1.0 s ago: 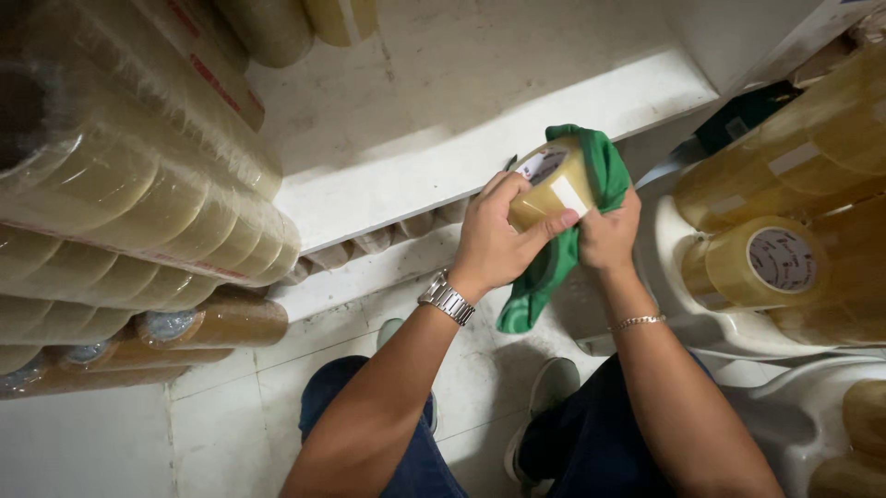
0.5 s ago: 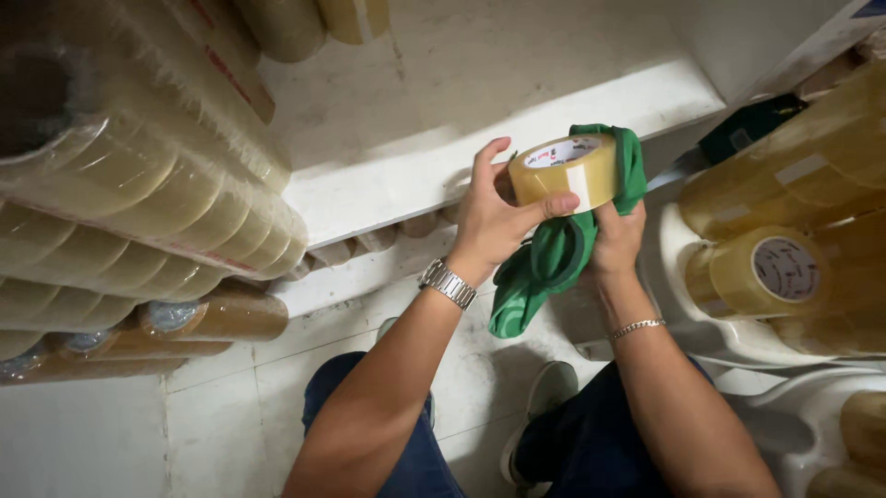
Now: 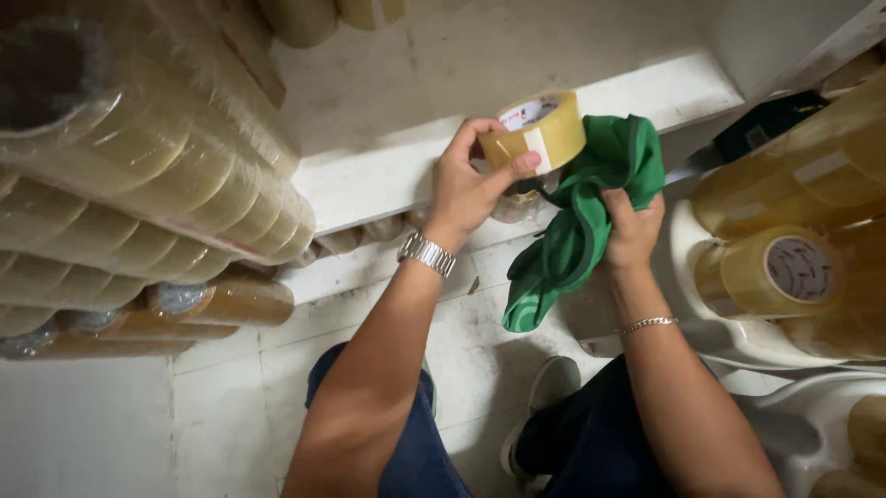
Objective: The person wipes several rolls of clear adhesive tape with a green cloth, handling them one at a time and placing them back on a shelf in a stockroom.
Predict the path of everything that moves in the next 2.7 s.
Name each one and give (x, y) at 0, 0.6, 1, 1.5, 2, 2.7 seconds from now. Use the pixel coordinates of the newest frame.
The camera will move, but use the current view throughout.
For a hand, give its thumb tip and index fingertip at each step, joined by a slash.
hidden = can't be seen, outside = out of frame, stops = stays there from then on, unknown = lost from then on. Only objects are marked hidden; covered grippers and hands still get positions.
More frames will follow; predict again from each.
roll of clear yellowish tape: (536, 134) (472, 122) (471, 120) (472, 122) (470, 122) (460, 83)
green cloth: (587, 210) (597, 209) (604, 216) (618, 222) (623, 218) (615, 224)
left hand: (541, 161)/(506, 131) (484, 161)/(457, 136) (488, 158)/(457, 107) (548, 220)/(566, 187) (481, 170)/(415, 102) (468, 129)/(441, 84)
right hand: (607, 181)/(623, 164) (623, 178)/(639, 162) (626, 184)/(636, 165) (648, 191)/(643, 173) (655, 180)/(636, 165) (648, 183)/(626, 172)

